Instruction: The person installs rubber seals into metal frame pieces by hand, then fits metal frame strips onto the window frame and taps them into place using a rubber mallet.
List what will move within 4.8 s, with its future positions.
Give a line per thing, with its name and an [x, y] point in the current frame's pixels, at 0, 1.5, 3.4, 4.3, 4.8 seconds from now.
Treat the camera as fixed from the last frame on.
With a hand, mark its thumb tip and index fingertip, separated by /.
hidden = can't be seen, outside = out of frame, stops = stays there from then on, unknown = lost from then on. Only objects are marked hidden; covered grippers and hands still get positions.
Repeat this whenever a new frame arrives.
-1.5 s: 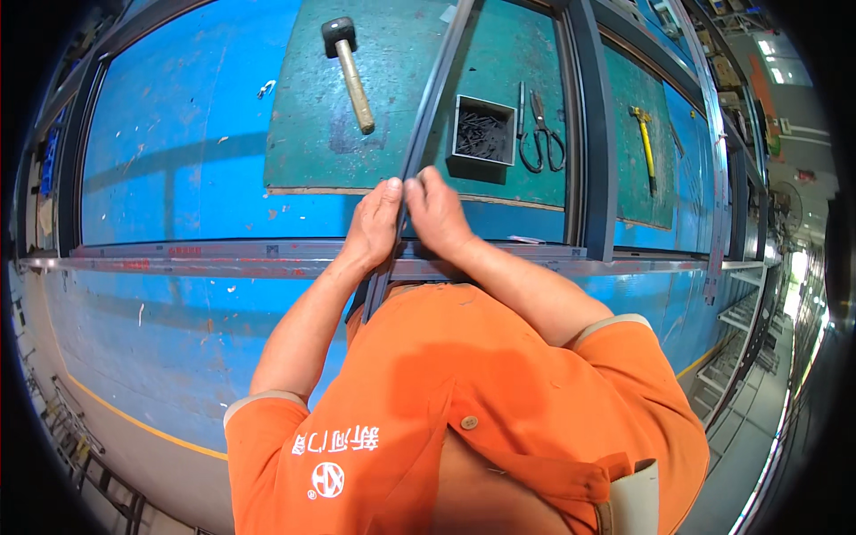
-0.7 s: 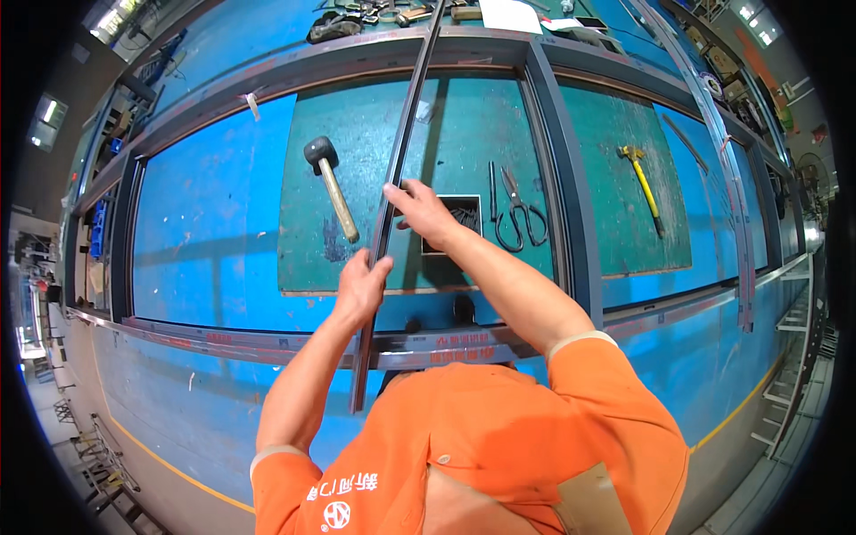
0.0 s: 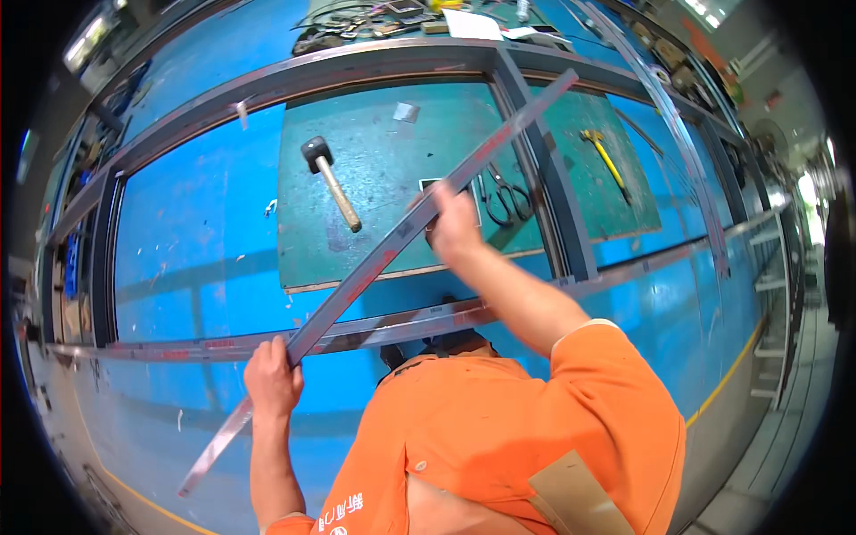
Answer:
long grey metal frame strip: [368, 272] [465, 265] [381, 116] [432, 253] [431, 255]
left hand: [286, 367]/[279, 351] [377, 314]/[361, 301] [263, 213]/[253, 199] [342, 310]/[328, 304] [340, 312]/[329, 305]
right hand: [444, 184]/[428, 197] [616, 215]/[617, 212] [619, 24]/[594, 7] [594, 180]/[591, 178] [593, 175]/[591, 176]

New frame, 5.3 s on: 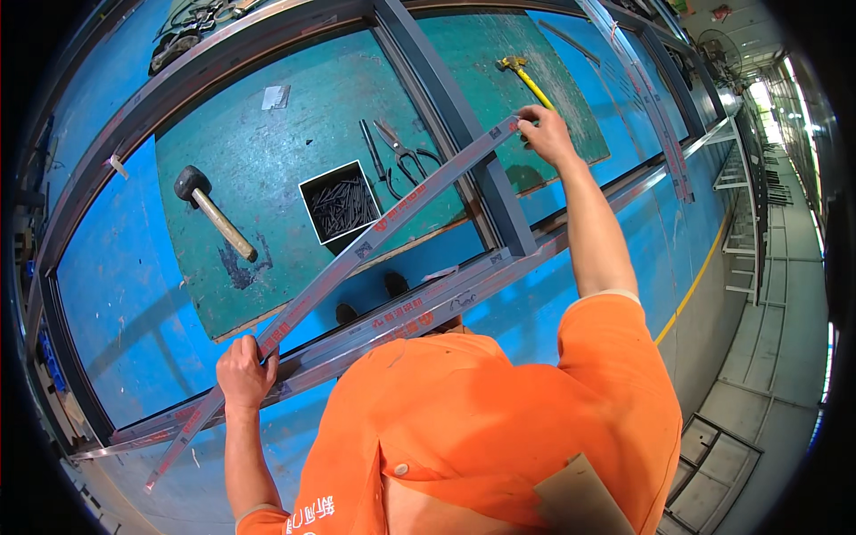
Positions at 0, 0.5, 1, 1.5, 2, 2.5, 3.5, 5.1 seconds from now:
long grey metal frame strip: [328, 278] [308, 300] [301, 325] [318, 303] [172, 326] [168, 416] [111, 479] [94, 441]
rubber mallet with wooden handle: [211, 210] [211, 210] [211, 210] [211, 210] [211, 210] [223, 174] [95, 453] [90, 430]
right hand: [521, 120]/[518, 117] [458, 159]/[462, 157] [347, 195]/[348, 185] [361, 280]/[357, 257] [241, 237]/[237, 219] [226, 186]/[234, 181] [96, 452]/[93, 448] [99, 438]/[100, 432]

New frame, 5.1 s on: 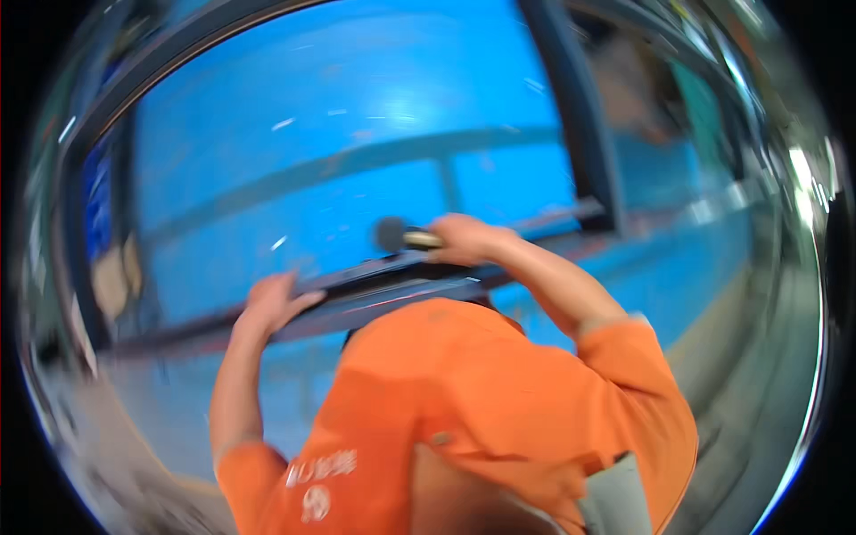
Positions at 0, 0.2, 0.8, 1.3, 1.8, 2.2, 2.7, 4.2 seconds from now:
long grey metal frame strip: [361, 277] [411, 269] [412, 280] [416, 277] [413, 278] [411, 279] [407, 279] [164, 345]
rubber mallet with wooden handle: [415, 238] [418, 247] [418, 260] [449, 238] [560, 221] [550, 235] [557, 233] [204, 287]
left hand: [321, 293]/[294, 290] [314, 294]/[288, 289] [322, 290]/[297, 299] [317, 285]/[303, 296] [317, 285]/[305, 297] [319, 283]/[306, 296] [319, 282]/[307, 295] [274, 330]/[260, 316]
right hand: [438, 261]/[444, 250] [434, 267]/[440, 258] [433, 282]/[437, 271] [461, 261]/[469, 251] [568, 232]/[569, 233] [562, 242]/[564, 245] [562, 242]/[568, 244] [211, 296]/[214, 297]

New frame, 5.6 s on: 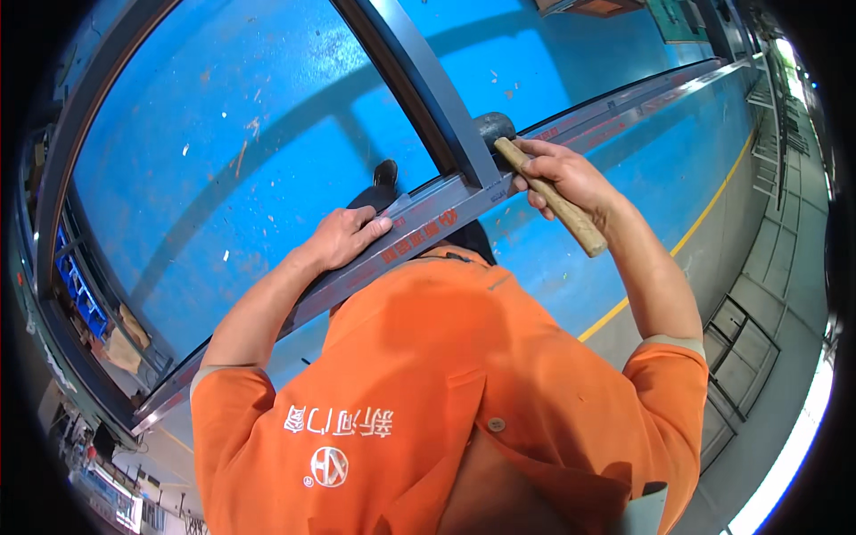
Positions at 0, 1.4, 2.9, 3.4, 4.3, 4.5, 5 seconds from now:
rubber mallet with wooden handle: [524, 166] [562, 132] [738, 138] [756, 88] [742, 60] [740, 63] [728, 29]
left hand: [389, 220]/[369, 237] [357, 212]/[351, 220] [684, 67]/[669, 67] [696, 61]/[684, 64] [710, 63]/[702, 70] stops
right hand: [528, 166]/[510, 149] [565, 158]/[548, 130] [732, 145]/[728, 141] [755, 93]/[751, 87] [739, 61]/[731, 59] [739, 66]/[730, 64] [727, 33]/[718, 27]

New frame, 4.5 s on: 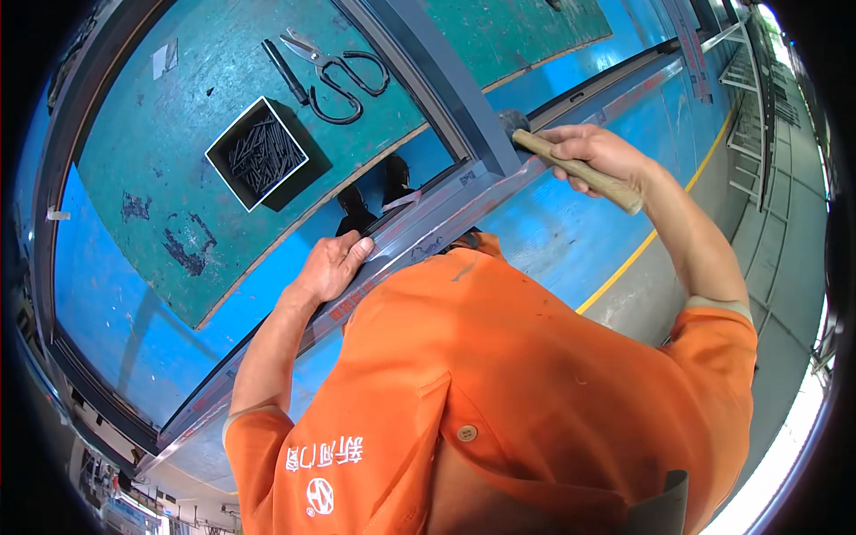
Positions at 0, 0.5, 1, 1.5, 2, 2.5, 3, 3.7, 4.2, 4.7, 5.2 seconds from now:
rubber mallet with wooden handle: [551, 154] [496, 21] outside outside outside outside stops
long grey metal frame strip: hidden hidden hidden hidden hidden outside outside [261, 146] [176, 303] [206, 249] [256, 208]
left hand: [370, 238]/[355, 261] [378, 248]/[363, 259] [379, 253]/[363, 260] [379, 251]/[365, 257] [368, 252]/[353, 257] [292, 214]/[283, 212] [429, 100]/[425, 97] [116, 306]/[38, 263] [223, 402]/[223, 409] [223, 341]/[231, 351] [232, 297]/[236, 309]
right hand: [562, 152]/[537, 146] [516, 40]/[496, 27] outside outside outside [657, 29]/[665, 26] [648, 33]/[647, 29] [589, 122]/[571, 95] [268, 127]/[260, 117] [271, 129]/[273, 120] [335, 14]/[336, 17]

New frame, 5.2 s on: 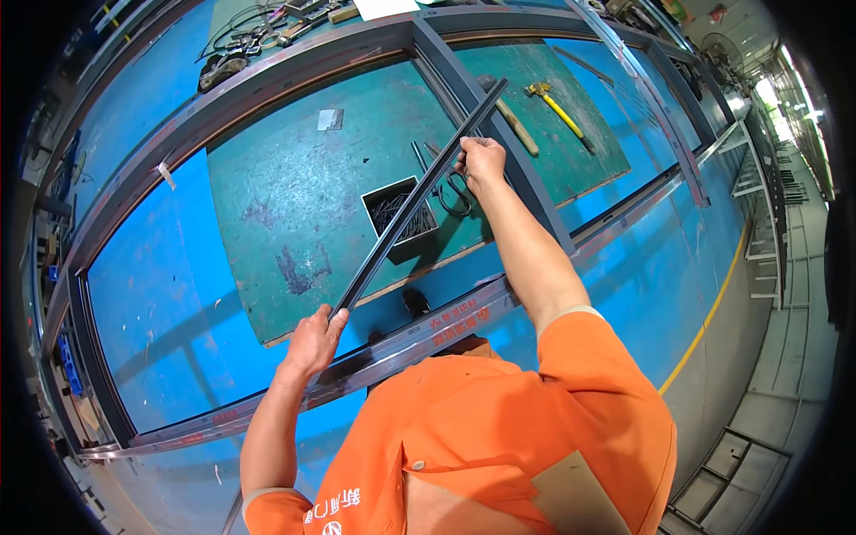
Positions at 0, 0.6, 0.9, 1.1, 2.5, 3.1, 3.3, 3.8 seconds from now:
long grey metal frame strip: [374, 261] [371, 273] [362, 291] [360, 294] [375, 242] [368, 277] [371, 275] [371, 270]
left hand: [341, 312]/[330, 331] [343, 315]/[330, 328] [344, 316]/[332, 328] [344, 316]/[333, 329] [367, 258]/[365, 261] [344, 320]/[337, 313] [347, 325]/[335, 324] [346, 324]/[335, 325]
right hand: [466, 140]/[466, 142] [475, 122]/[475, 131] [485, 122]/[483, 130] [473, 137]/[476, 143] [396, 185]/[397, 183] [417, 180]/[426, 169] [415, 192]/[426, 179] [414, 199]/[422, 185]

